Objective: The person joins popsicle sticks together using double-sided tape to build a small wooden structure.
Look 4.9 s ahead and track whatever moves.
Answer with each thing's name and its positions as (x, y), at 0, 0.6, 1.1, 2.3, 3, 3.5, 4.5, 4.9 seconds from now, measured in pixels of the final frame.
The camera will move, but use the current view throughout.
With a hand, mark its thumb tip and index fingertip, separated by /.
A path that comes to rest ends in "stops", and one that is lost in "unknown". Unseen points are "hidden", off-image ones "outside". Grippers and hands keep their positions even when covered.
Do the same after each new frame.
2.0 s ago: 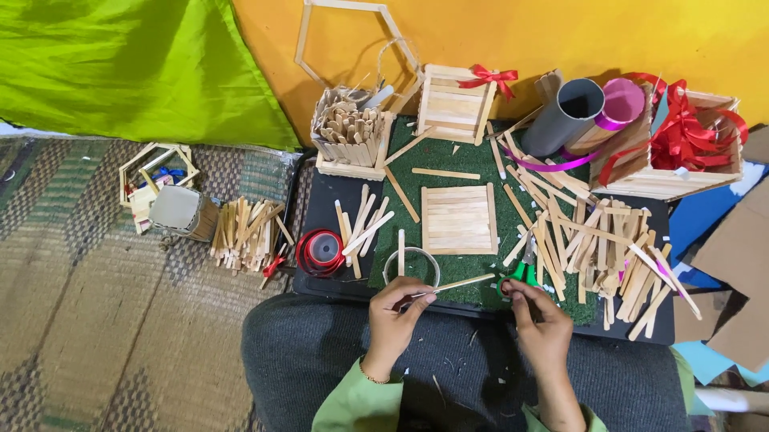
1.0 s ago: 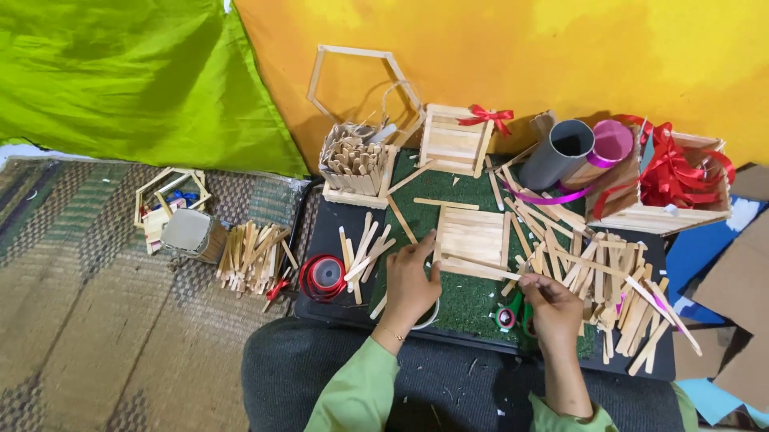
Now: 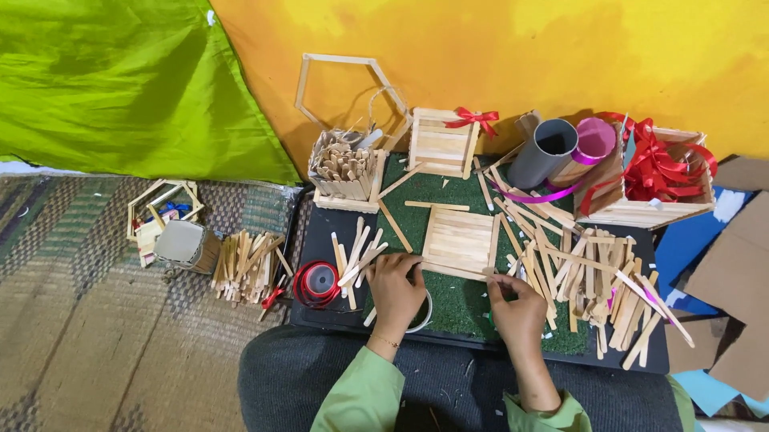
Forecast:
square popsicle stick panel: (460, 241) (460, 241) (460, 241) (460, 241) (457, 240) (456, 240) (462, 239) (480, 243)
popsicle stick with tape: (455, 271) (455, 270) (454, 271) (457, 274) (453, 266) (454, 269) (457, 273) (440, 259)
plain wooden popsicle stick: (494, 244) (494, 244) (494, 244) (494, 244) (491, 243) (489, 243) (501, 243) (495, 279)
left hand: (418, 266)/(422, 263) (420, 266)/(423, 263) (421, 268)/(423, 266) (425, 269)/(423, 268) (471, 290)/(473, 271) (467, 296)/(472, 273) (422, 270)/(417, 259) (449, 288)/(445, 275)
right hand: (492, 283)/(495, 278) (493, 281)/(494, 275) (492, 281)/(494, 277) (491, 281)/(499, 275) (486, 230)/(496, 221) (503, 218)/(495, 213) (506, 268)/(503, 263) (480, 298)/(480, 290)

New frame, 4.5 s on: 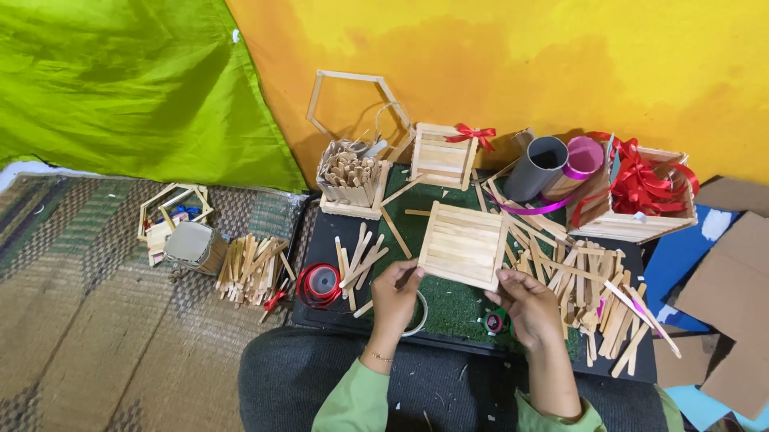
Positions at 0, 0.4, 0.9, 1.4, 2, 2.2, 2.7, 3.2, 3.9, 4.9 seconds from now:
square popsicle stick panel: (463, 245) (479, 249) (477, 265) (483, 268) (481, 266) (480, 265) (468, 271) (459, 278) (462, 281) (448, 272)
popsicle stick with tape: (457, 277) (441, 262) (434, 262) (438, 263) (437, 261) (429, 249) (399, 261) (389, 261) (388, 267) (370, 264)
plain wooden popsicle stick: (500, 251) (494, 286) (481, 308) (480, 311) (475, 308) (471, 306) (465, 313) (462, 318) (458, 320) (443, 320)
left hand: (424, 273)/(419, 262) (449, 289)/(446, 277) (434, 294)/(431, 278) (436, 296)/(435, 282) (437, 297)/(434, 279) (427, 291)/(428, 275) (415, 287)/(424, 283) (441, 299)/(427, 285) (441, 304)/(422, 295) (404, 300)/(397, 292)
right hand: (503, 273)/(502, 269) (479, 302)/(479, 294) (538, 308)/(522, 303) (536, 319)/(532, 308) (529, 316)/(524, 304) (528, 316)/(522, 305) (515, 314)/(514, 305) (508, 318)/(507, 307) (497, 329)/(497, 322) (490, 330)/(483, 325)

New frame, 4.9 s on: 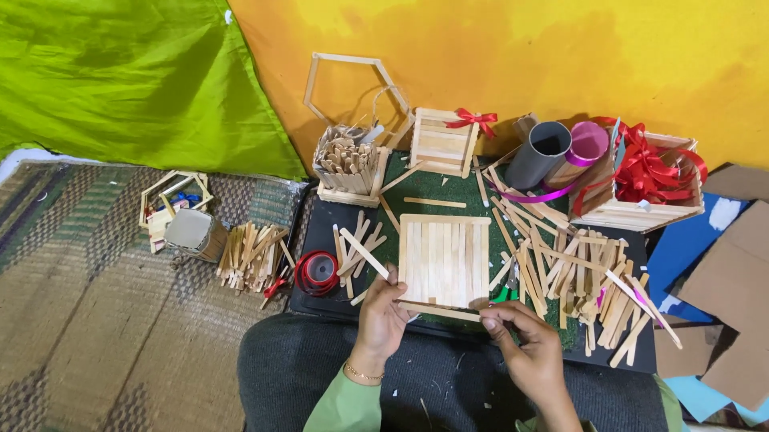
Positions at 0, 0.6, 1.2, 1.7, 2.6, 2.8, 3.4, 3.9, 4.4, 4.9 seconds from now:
square popsicle stick panel: (445, 263) (446, 265) (453, 278) (446, 274) (458, 275) (456, 275) (463, 270) (461, 274) (466, 318) (478, 324)
popsicle stick with tape: (365, 254) (364, 258) (360, 275) (357, 272) (373, 276) (372, 277) (360, 275) (369, 279) (425, 284) (481, 305)
plain wooden popsicle stick: (440, 311) (441, 309) (444, 320) (439, 317) (455, 317) (453, 315) (457, 312) (448, 312) hidden hidden
left hand: (400, 291)/(393, 282) (402, 294)/(395, 289) (405, 313)/(398, 305) (402, 310)/(393, 303) (427, 314)/(405, 307) (422, 308)/(403, 309) (420, 310)/(393, 306) (414, 302)/(399, 300) (440, 330)/(426, 312) (451, 336)/(436, 305)
right hand: (486, 321)/(479, 316) (484, 317)/(498, 310) (491, 323)/(510, 324) (486, 317)/(508, 320) (494, 314)/(486, 319) (488, 312)/(484, 326) (495, 310)/(489, 324) (486, 319)/(479, 323) (494, 318)/(497, 308) (499, 298)/(500, 287)

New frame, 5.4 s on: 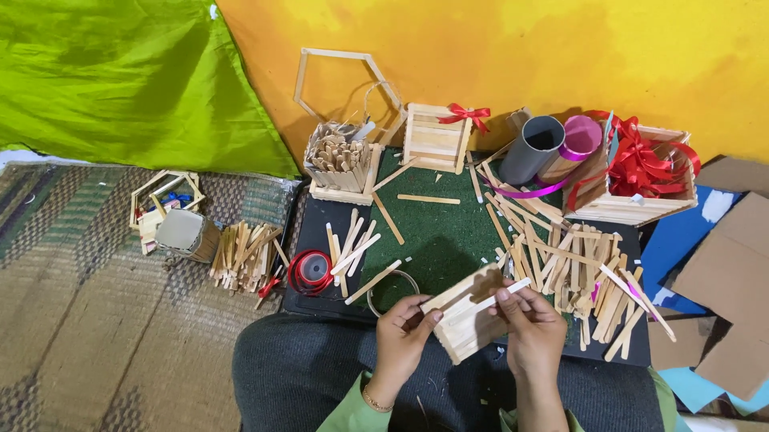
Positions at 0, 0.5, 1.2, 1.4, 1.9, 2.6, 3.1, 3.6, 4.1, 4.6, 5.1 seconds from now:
square popsicle stick panel: (469, 314) (458, 344) (443, 346) (442, 346) (442, 344) (438, 342) (433, 335) (435, 335) (438, 337) (444, 339) (437, 339)
popsicle stick with tape: (494, 300) (497, 318) (455, 314) (456, 314) (454, 312) (448, 309) (444, 304) stops
left hand: (439, 317)/(434, 300) (427, 305)/(424, 296) (426, 308)/(428, 296) (427, 308)/(427, 298) (423, 308)/(423, 298) (418, 305)/(419, 298) (403, 297)/(403, 292) (407, 300)/(408, 295) (413, 303)/(406, 282) (413, 302)/(412, 293) (408, 301)/(400, 286)
right hand: (507, 296)/(505, 283) (511, 334)/(508, 320) (482, 332)/(478, 323) (478, 330)/(479, 322) (483, 331)/(481, 327) (477, 326)/(488, 323) (482, 327)/(485, 315) (484, 322)/(486, 312) (487, 318)/(487, 308) stops

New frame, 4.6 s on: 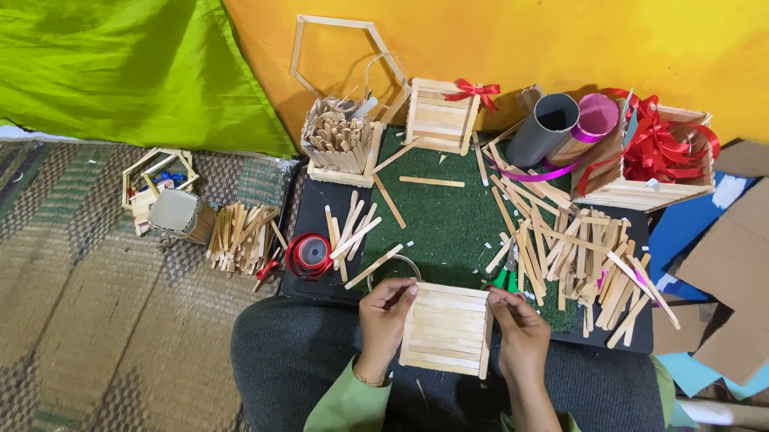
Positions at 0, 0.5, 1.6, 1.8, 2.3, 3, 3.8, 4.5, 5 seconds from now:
square popsicle stick panel: (448, 329) (441, 329) (449, 316) (460, 300) (448, 249) (452, 221) stops
popsicle stick with tape: (453, 290) (447, 290) (452, 297) (469, 278) (448, 215) (450, 192) stops
popsicle stick with tape: (374, 266) (374, 266) (374, 287) (362, 318) (362, 318) (360, 311) (393, 318) (402, 292) (461, 298)
left hand: (417, 291)/(416, 282) (411, 291)/(403, 274) (427, 299)/(421, 271) (435, 303)/(426, 276) (419, 266)/(417, 260) (372, 328)/(343, 304) (399, 331)/(387, 307) (393, 308)/(408, 299) (437, 310)/(434, 292)
right hand: (495, 302)/(491, 291) (493, 302)/(490, 293) (489, 312)/(493, 300) (511, 300)/(513, 291) (476, 286)/(471, 278) (468, 287)/(479, 259) (451, 304)/(452, 293) (451, 308)/(450, 294) (482, 301)/(482, 280)

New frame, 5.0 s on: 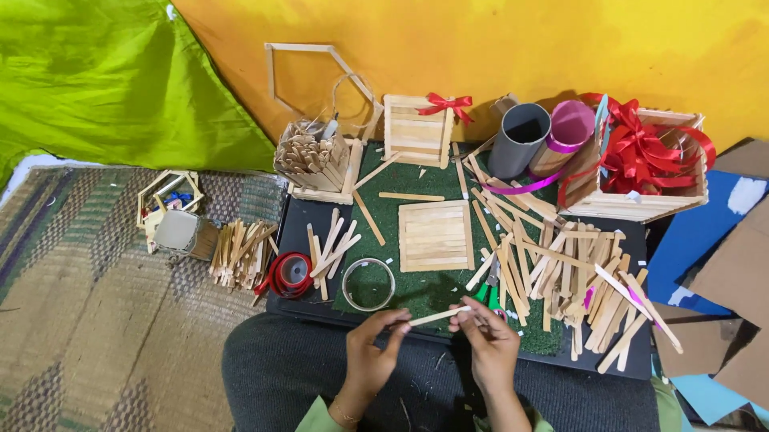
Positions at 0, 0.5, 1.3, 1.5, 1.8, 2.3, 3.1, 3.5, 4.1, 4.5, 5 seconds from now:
popsicle stick with tape: (436, 317) (421, 311) (425, 292) (423, 291) (423, 296) (412, 288) (449, 310) (448, 315) stops
left hand: (410, 330)/(406, 311) (397, 323)/(394, 304) (432, 302)/(433, 291) (430, 303)/(433, 290) (430, 306)/(433, 295) (418, 294)/(422, 288) (437, 313)/(439, 310) (438, 317)/(442, 313) stops
right hand: (463, 319)/(465, 298) (460, 315)/(459, 303) (451, 321)/(448, 314) (447, 324)/(446, 316) (448, 323)/(448, 321) (461, 317)/(463, 305) (490, 311)/(489, 293) (481, 319)/(484, 308) (478, 321)/(483, 310) (482, 321)/(484, 313) (478, 324)/(484, 320)

